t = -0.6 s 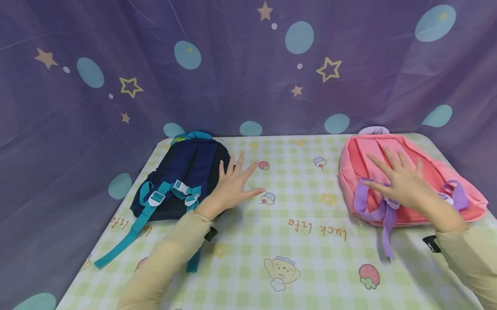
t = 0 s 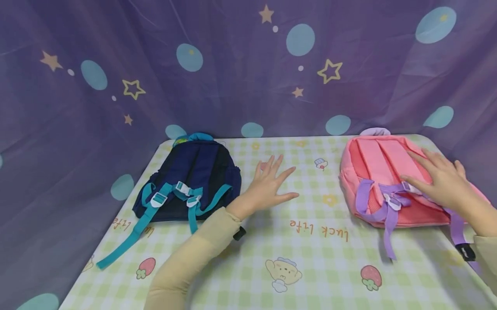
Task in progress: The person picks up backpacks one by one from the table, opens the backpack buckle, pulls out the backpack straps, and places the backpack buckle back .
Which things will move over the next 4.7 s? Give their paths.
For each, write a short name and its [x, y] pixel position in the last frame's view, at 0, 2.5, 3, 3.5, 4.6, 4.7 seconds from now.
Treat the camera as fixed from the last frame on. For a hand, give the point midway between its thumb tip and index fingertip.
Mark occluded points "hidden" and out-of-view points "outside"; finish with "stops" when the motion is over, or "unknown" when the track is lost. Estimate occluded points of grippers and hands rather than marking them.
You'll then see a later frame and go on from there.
pink backpack with purple straps: [401, 181] [400, 181] [393, 181] [374, 180] [336, 179] [331, 179]
left hand: [290, 181] [364, 215] [355, 215] [337, 215] [297, 214] [292, 214]

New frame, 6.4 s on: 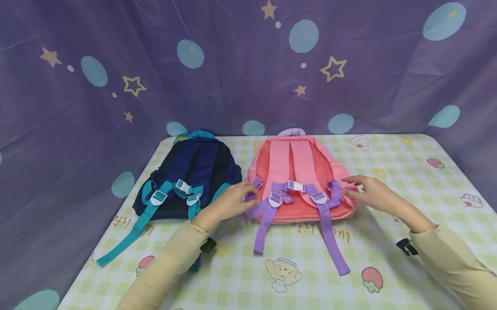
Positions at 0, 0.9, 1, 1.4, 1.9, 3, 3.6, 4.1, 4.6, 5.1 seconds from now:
left hand: [253, 200] [284, 188] [285, 188] [287, 187] [287, 187] [286, 184] [284, 185] [280, 183] [275, 181] [272, 179]
right hand: [336, 187] [300, 186] [299, 186] [295, 188] [293, 188] [291, 185] [296, 186] [298, 187] [297, 189] [296, 191]

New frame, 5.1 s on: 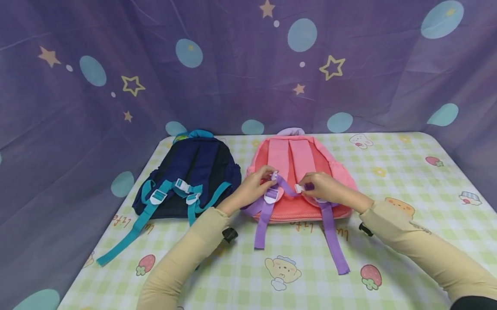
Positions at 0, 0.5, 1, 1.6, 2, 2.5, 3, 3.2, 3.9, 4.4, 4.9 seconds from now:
right hand: [295, 190] [294, 191] [293, 185] [283, 178] [281, 178] [281, 178] [280, 177] [282, 178] [285, 179] [287, 178] [290, 179]

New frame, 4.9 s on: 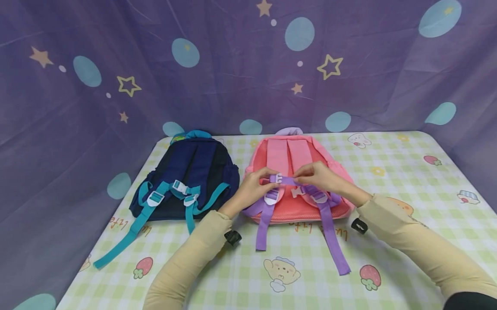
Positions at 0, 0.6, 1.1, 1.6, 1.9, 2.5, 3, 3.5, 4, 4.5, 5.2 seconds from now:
right hand: [288, 180] [283, 178] [282, 178] [287, 178] [286, 179] [280, 179] [281, 176] [278, 181] [279, 181] [281, 181] [285, 180]

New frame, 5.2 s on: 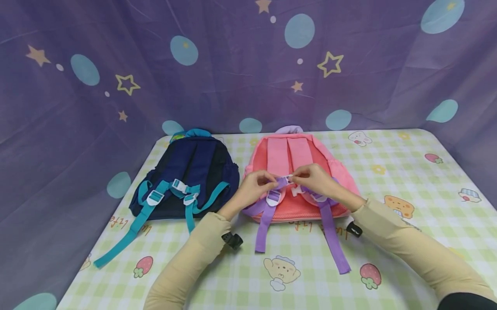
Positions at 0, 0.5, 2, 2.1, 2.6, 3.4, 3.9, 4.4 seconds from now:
right hand: [285, 179] [283, 180] [288, 182] [288, 182] [290, 184] [289, 186] [289, 190] [291, 194]

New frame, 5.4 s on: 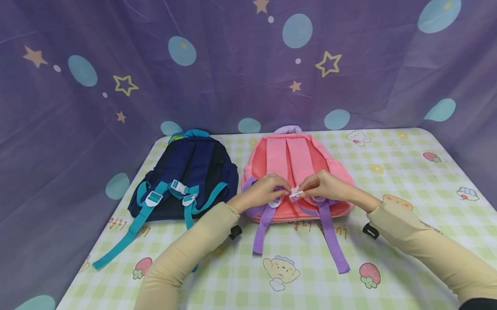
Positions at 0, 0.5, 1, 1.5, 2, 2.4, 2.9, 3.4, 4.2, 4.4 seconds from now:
left hand: [284, 193] [282, 188] [280, 185] [277, 183] [275, 182] [272, 181] [272, 182] [275, 183] [264, 190] [260, 193]
right hand: [294, 195] [295, 196] [297, 197] [298, 197] [299, 198] [299, 200] [300, 201] [299, 200] [315, 187] [319, 187]

